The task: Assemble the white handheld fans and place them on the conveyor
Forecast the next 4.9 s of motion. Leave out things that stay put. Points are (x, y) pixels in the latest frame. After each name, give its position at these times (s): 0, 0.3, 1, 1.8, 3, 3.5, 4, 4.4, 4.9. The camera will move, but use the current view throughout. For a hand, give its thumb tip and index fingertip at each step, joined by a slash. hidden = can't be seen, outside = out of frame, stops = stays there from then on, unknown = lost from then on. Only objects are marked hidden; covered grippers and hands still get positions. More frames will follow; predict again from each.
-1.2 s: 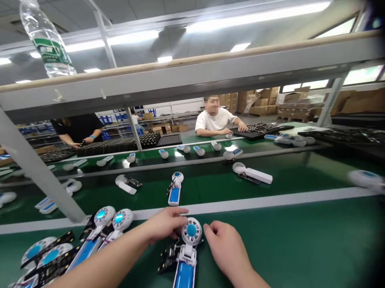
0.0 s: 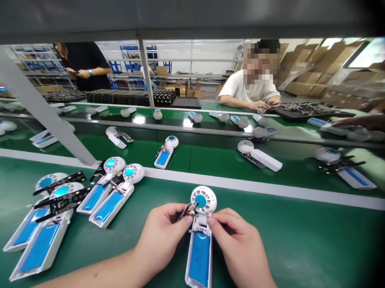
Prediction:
white handheld fan with blue panel: (200, 236) (212, 235) (232, 236) (229, 234) (163, 136) stops
white handheld fan with blue panel: (260, 156) (260, 156) (260, 156) (260, 156) (260, 156) (199, 142) (221, 163) (210, 218) (207, 224)
left hand: (194, 218)/(198, 211) (196, 225)/(203, 222) (197, 230)/(209, 228) (194, 231)/(209, 228) (184, 142)/(176, 139) (197, 142)/(193, 140) (208, 166)/(208, 160) (198, 214)/(191, 192) (197, 211)/(204, 195)
right hand: (207, 218)/(204, 225) (206, 229)/(201, 239) (207, 227)/(206, 244) (208, 231)/(205, 241) unknown

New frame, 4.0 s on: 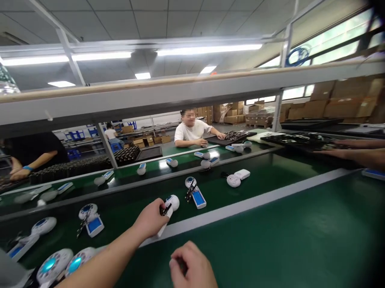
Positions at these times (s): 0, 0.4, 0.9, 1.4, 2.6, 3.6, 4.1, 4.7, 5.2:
white handheld fan with blue panel: (167, 213) (147, 282) outside outside outside (133, 287) (91, 260) (54, 235) (54, 235)
white handheld fan with blue panel: (238, 178) (238, 178) (238, 178) (238, 178) (238, 178) (238, 178) (238, 178) (158, 206) (161, 283)
left hand: (165, 218)/(164, 212) (155, 285)/(149, 257) (150, 280)/(160, 255) (153, 281)/(162, 272) outside/(166, 284) outside/(167, 286) (136, 191)/(134, 187) (159, 197)/(153, 197) (168, 243)/(169, 232)
right hand: (179, 260)/(172, 260) (172, 269)/(168, 266) (164, 267)/(162, 274) (164, 281)/outside (168, 287)/outside (163, 286)/outside unknown

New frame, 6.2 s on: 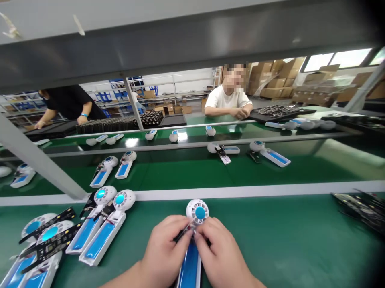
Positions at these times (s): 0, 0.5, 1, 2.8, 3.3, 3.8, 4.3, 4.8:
white handheld fan with blue panel: (193, 242) (203, 248) (202, 246) (143, 153) (109, 161) stops
white handheld fan with blue panel: (224, 149) (224, 149) (224, 149) (224, 149) (207, 147) (179, 145) (196, 243) (191, 243)
left hand: (189, 230)/(199, 224) (192, 239)/(206, 230) (193, 241)/(207, 232) (142, 149)/(139, 148) unknown
right hand: (198, 230)/(196, 245) (203, 235)/(207, 253) (201, 234)/(204, 251) unknown

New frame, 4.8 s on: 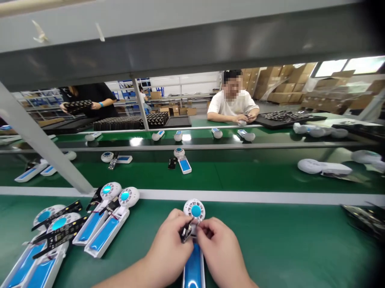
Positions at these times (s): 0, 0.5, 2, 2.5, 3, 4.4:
white handheld fan with blue panel: (194, 243) (203, 243) (215, 244) (142, 167) stops
white handheld fan with blue panel: (182, 161) (182, 161) (182, 161) (182, 161) (164, 177) (198, 243)
left hand: (189, 236)/(200, 227) (191, 236)/(201, 229) (196, 236)/(209, 233) (161, 154)/(158, 151) (161, 186)/(156, 183) (190, 234)/(199, 230)
right hand: (201, 227)/(196, 235) (201, 237)/(199, 246) (203, 230)/(199, 239) unknown

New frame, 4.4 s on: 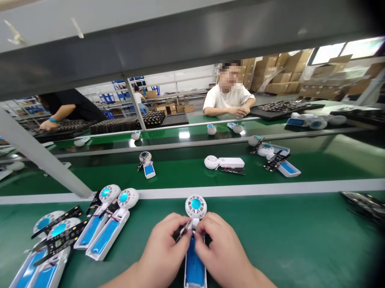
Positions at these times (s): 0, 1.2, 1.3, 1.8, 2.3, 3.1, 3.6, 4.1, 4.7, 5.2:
white handheld fan with blue panel: (196, 240) (201, 243) (202, 243) (206, 244) (205, 243) (165, 192) (38, 169) stops
white handheld fan with blue panel: (224, 162) (224, 162) (224, 162) (224, 162) (224, 162) (224, 162) (156, 167) (164, 165) (191, 228) (193, 235)
left hand: (190, 231)/(199, 227) (193, 232)/(201, 229) (194, 232)/(202, 229) (194, 233)/(203, 231) (193, 232)/(203, 229) (157, 176)/(156, 173) (150, 164)/(150, 158) (156, 170)/(162, 157) (194, 205)/(193, 202) (185, 266)/(189, 240)
right hand: (202, 234)/(199, 240) (202, 235)/(198, 241) (202, 234)/(199, 241) (204, 234)/(201, 242) (202, 230)/(197, 237) (198, 228)/(194, 213) unknown

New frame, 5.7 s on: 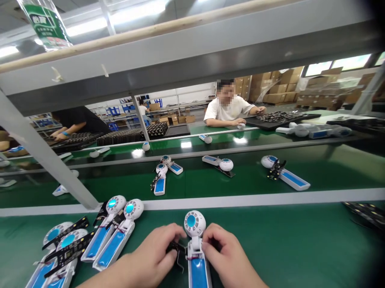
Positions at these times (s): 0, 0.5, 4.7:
white handheld fan with blue panel: (196, 250) (198, 254) (69, 189)
left hand: (171, 256)/(186, 241) (197, 251)/(202, 250) (155, 168)/(152, 165)
right hand: (203, 245)/(205, 252) (205, 250)/(204, 261) unknown

